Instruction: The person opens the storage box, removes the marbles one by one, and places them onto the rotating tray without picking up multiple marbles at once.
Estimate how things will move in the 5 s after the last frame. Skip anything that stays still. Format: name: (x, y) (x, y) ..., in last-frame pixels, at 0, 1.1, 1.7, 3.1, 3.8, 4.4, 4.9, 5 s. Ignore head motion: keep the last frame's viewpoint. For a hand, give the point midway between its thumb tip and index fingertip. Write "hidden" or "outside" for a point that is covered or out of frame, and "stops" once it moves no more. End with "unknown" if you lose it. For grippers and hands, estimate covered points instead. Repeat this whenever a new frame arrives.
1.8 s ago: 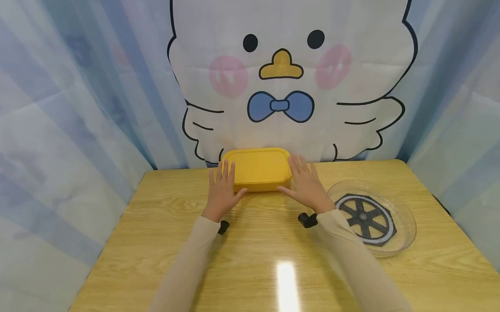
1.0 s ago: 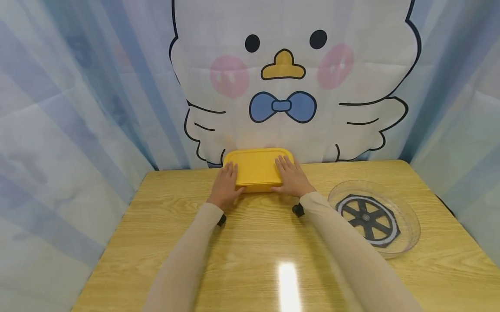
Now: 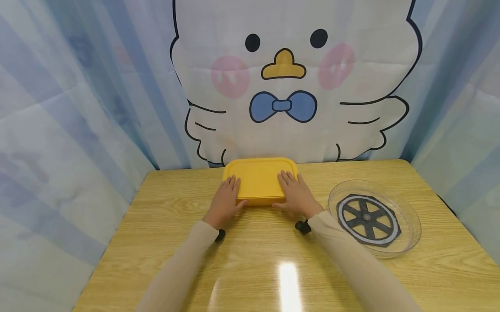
yellow storage box: (260, 192) (266, 206) (267, 210) (268, 214) (273, 213) (274, 211) stops
yellow box lid: (260, 178) (266, 194) (268, 200) (268, 204) (272, 205) stops
left hand: (246, 189) (245, 197) (247, 189) (265, 212) (265, 212) (264, 211) (272, 225) (274, 232)

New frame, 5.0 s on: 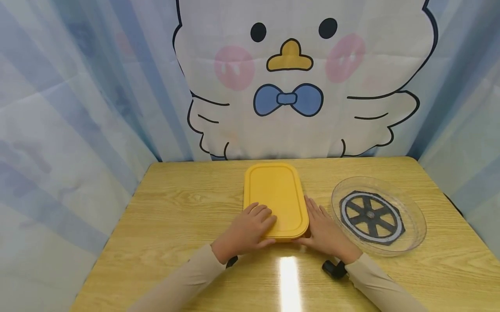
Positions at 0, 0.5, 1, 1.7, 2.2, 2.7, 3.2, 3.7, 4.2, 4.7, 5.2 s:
yellow box lid: (276, 199) (275, 199) (276, 198) (275, 187) (264, 173) (248, 154) (219, 148) (199, 169) (198, 183) (199, 185) (200, 186)
left hand: (276, 228) (273, 233) (273, 231) (272, 213) (255, 191) (236, 164) (195, 150) (173, 171) (166, 194) (159, 201) (157, 197)

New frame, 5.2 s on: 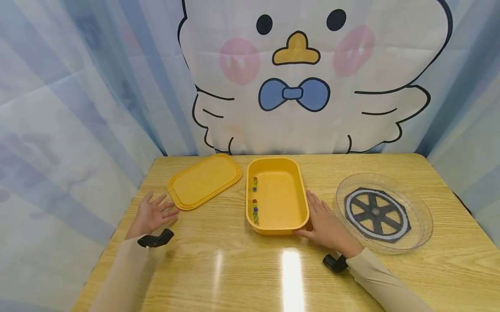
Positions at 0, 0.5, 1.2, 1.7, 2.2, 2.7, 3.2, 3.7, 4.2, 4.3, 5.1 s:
yellow storage box: (277, 196) (277, 196) (277, 196) (276, 196) (280, 200) (285, 203) (289, 205) (292, 207) stops
left hand: (162, 191) (194, 182) (250, 193) (251, 191) (254, 196) (260, 199) (262, 197) stops

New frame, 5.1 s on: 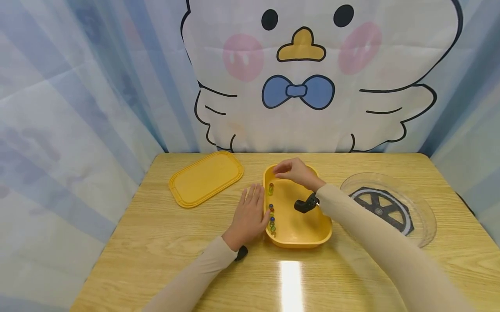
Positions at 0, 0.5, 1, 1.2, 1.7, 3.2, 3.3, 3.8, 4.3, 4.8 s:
reddish glass marble: (271, 185) (271, 185) (270, 185) (271, 185) (271, 186) (302, 181) (310, 180) (351, 172) (367, 179) (375, 190)
right hand: (275, 174) (272, 181) (272, 184) (272, 186) (272, 187) (303, 182) (310, 181) (348, 174) (365, 180) (372, 189)

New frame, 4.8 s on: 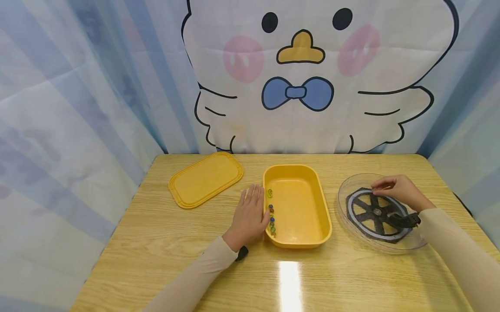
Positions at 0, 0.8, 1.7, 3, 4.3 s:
right hand: (371, 189) (372, 194) (372, 191) (282, 174) (272, 191)

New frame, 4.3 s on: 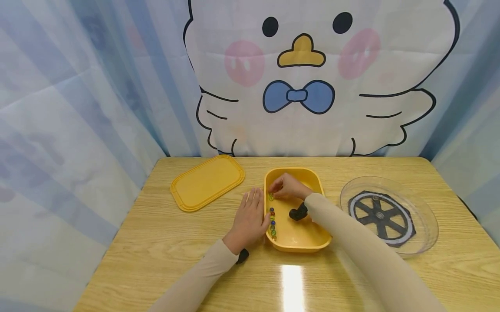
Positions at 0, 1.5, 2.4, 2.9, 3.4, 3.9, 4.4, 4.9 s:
yellow-green glass marble: (270, 193) (278, 183) (345, 176) (371, 182) (364, 190) (359, 194) stops
right hand: (273, 194) (278, 184) (344, 177) (368, 182) (362, 190) (358, 194) stops

